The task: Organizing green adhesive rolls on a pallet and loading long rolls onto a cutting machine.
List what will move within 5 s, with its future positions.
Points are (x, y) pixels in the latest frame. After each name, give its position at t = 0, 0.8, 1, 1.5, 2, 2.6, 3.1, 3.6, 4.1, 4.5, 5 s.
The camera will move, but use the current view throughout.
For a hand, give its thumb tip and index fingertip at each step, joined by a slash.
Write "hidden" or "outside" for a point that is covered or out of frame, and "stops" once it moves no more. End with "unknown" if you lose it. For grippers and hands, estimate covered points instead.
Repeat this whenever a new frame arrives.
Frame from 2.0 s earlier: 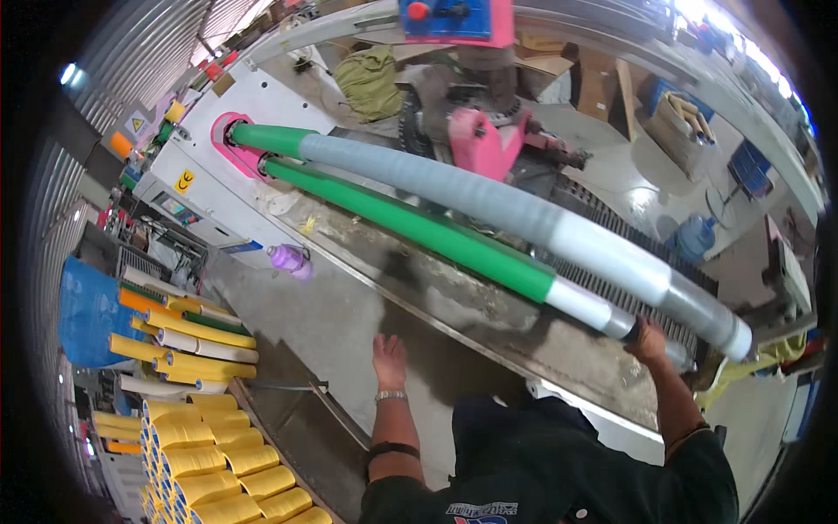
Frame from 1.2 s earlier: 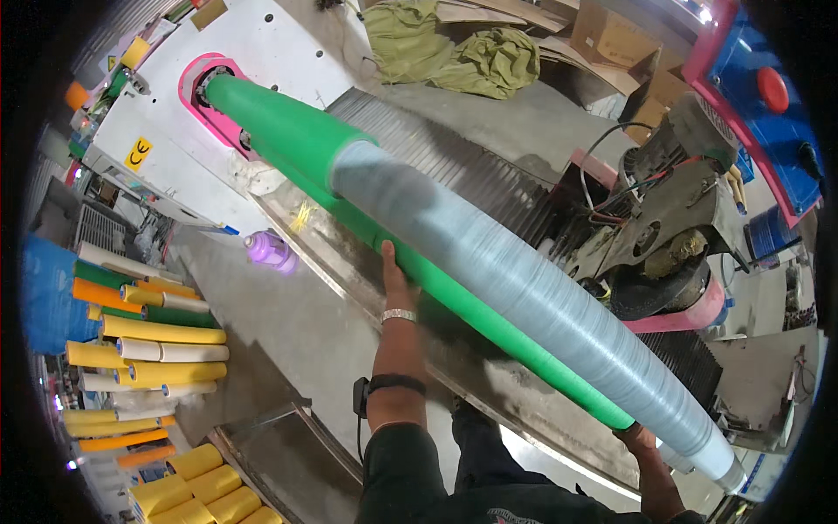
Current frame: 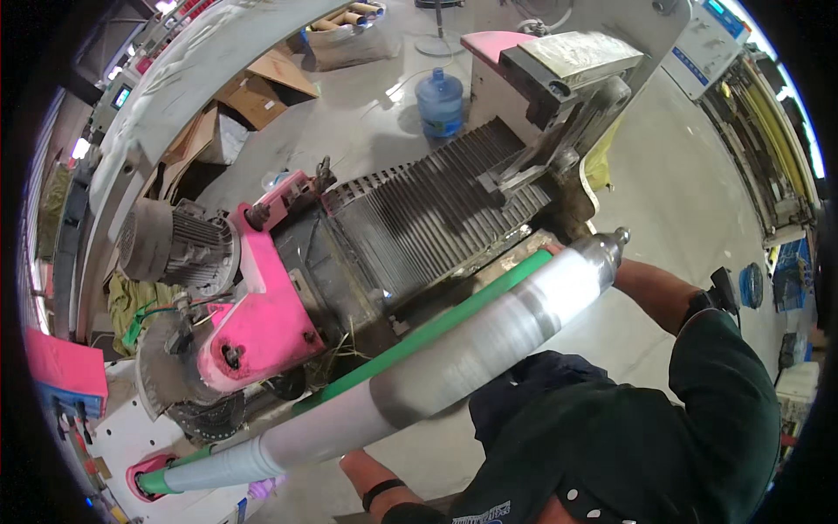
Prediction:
stack of green tape rolls: (426, 334) (604, 229) (650, 202) (630, 317) (659, 486) outside hidden hidden hidden hidden hidden
green tape end ring: hidden hidden hidden hidden hidden hidden hidden hidden (620, 424) (686, 104) hidden
left hand: (318, 410)/(319, 410) (471, 330)/(474, 304) (536, 299)/(542, 270) (589, 458)/(580, 441) (673, 464)/(659, 475) (681, 467)/(666, 484) unknown
right hand: (571, 261)/(552, 266) (678, 163)/(667, 169) (721, 132)/(707, 131) (634, 38)/(610, 37) outside unknown

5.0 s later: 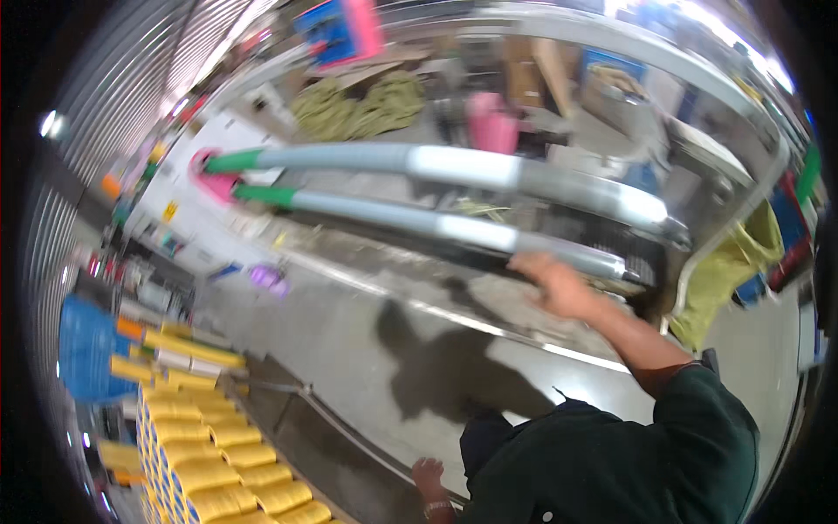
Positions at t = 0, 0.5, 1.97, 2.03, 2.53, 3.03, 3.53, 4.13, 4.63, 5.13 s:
stack of green tape rolls: (266, 195) (266, 195) (266, 195) (266, 195) (297, 201) (343, 210) (410, 224) (463, 244) (590, 267) (732, 312)
stack of green tape rolls: (233, 162) (233, 162) (207, 168) (206, 168) (296, 136) (273, 125) (307, 131) (478, 179) stops
left hand: (424, 461)/(422, 461) (313, 377)/(312, 376) (224, 179)/(231, 173) (228, 185)/(237, 180) (245, 215)/(249, 213) (274, 207)/(287, 210) (336, 210)/(355, 219) (418, 206)/(428, 216) (439, 225)/(452, 233) (631, 259)/(640, 268)
right hand: (530, 297)/(516, 265) (394, 182)/(384, 143) (215, 173)/(226, 169) (222, 173)/(233, 168) (316, 180)/(320, 154) (307, 177)/(309, 153) (284, 185)/(288, 166) (524, 271)/(533, 239) (616, 302)/(627, 274) (752, 335)/(750, 332)

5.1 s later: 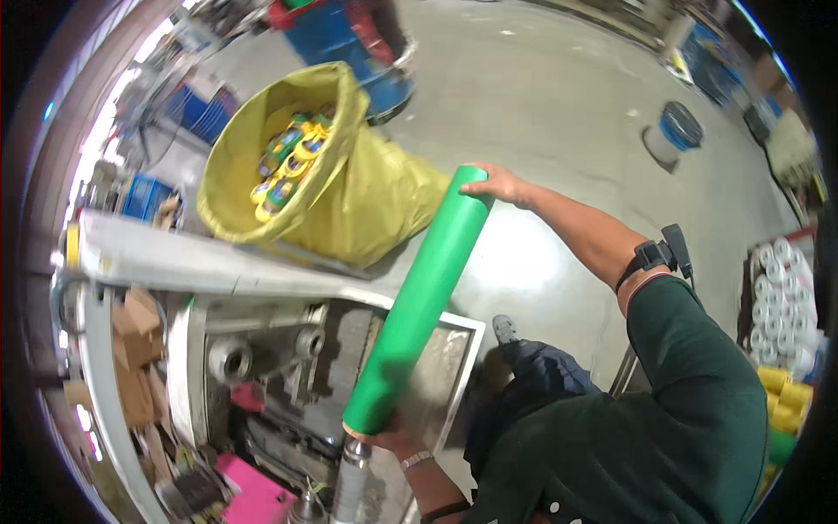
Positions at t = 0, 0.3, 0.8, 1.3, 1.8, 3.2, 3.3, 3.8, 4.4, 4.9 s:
stack of green tape rolls: (422, 299) (530, 243) (696, 264) (756, 293) (783, 402) hidden hidden hidden hidden hidden
green tape end ring with bare core: (359, 430) (409, 316) (714, 176) (804, 236) hidden (565, 343) (522, 309) hidden hidden hidden
left hand: (346, 428)/(353, 401) (384, 302)/(403, 285) (693, 161)/(685, 160) unknown
right hand: (464, 192)/(457, 178) (628, 195)/(634, 178) (734, 336)/(732, 334) (716, 373)/(711, 372) (673, 370)/(668, 378) (570, 325)/(563, 332) (534, 306)/(531, 310) (486, 424)/(467, 423) outside outside

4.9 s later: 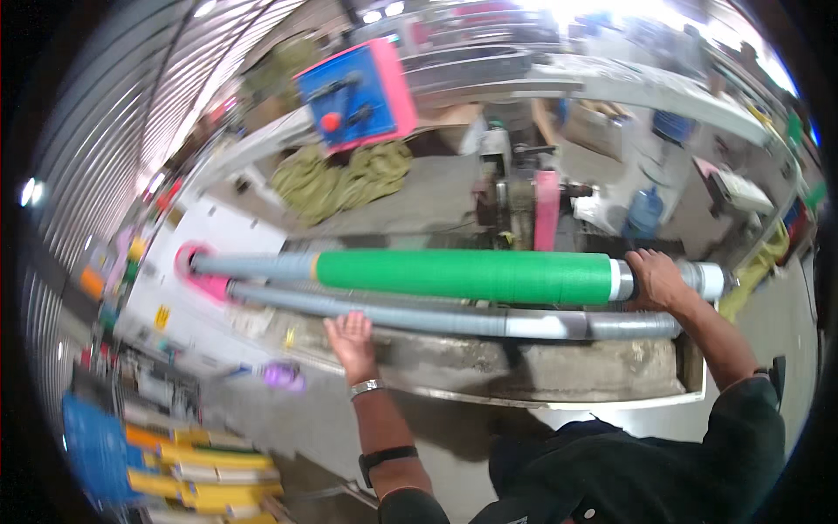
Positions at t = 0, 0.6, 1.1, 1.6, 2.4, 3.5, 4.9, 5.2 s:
stack of green tape rolls: (465, 275) (521, 276) (628, 285) (647, 294) (796, 350) hidden hidden hidden
green tape end ring with bare core: (318, 267) (345, 264) (447, 270) (475, 272) (793, 290) hidden hidden hidden
left hand: (323, 321)/(341, 315) (352, 274)/(353, 261) (422, 281)/(438, 265) (451, 282)/(464, 267) (775, 280)/(773, 283) unknown
right hand: (634, 296)/(632, 262) (653, 317)/(649, 267) (710, 313)/(723, 269) (728, 311)/(733, 274) unknown

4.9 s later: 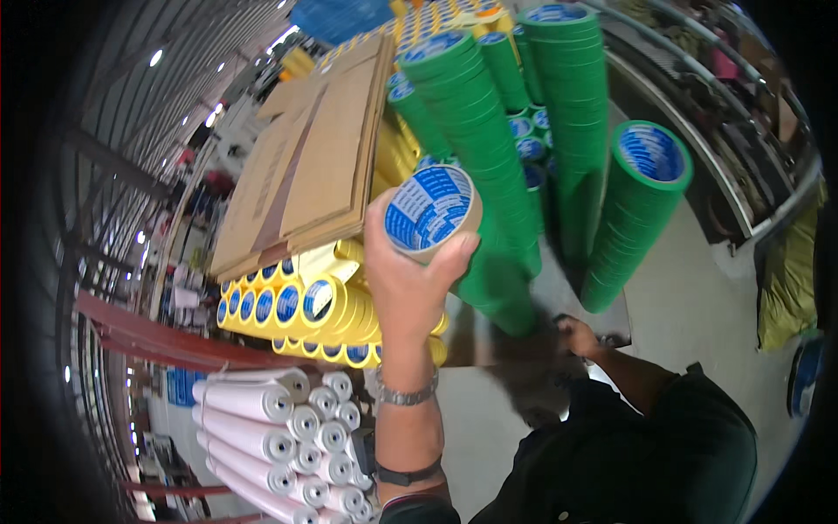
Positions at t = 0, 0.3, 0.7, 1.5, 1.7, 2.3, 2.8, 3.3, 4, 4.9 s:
green tape end ring with bare core: (432, 212) (416, 218) (387, 395) (694, 361) (731, 347) hidden hidden hidden hidden hidden
left hand: (467, 235)/(402, 189) (423, 231)/(379, 198) (369, 410)/(376, 344) (701, 342)/(697, 353) (738, 328)/(732, 342) unknown
right hand: (562, 334)/(561, 332) (591, 361)/(589, 354) (600, 366)/(597, 353) (712, 388)/(723, 363) (755, 393)/(762, 380) (755, 443)/(753, 446) unknown

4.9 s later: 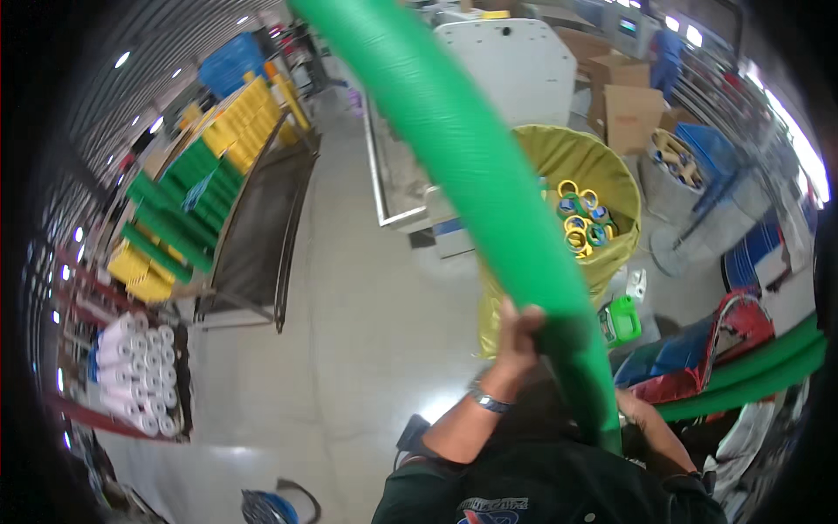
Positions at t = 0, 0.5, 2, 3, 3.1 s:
long green adhesive roll: (504, 210) (459, 241) (409, 127) (393, 75) (384, 68)
left hand: (526, 301)/(543, 292) (444, 223)/(458, 225) (377, 82)/(397, 86) (382, 62)/(389, 63) (375, 55)/(382, 56)
right hand: (603, 392)/(597, 401) (623, 441)/(621, 448) (458, 246)/(474, 264) (384, 110)/(408, 89) (380, 91)/(400, 73)

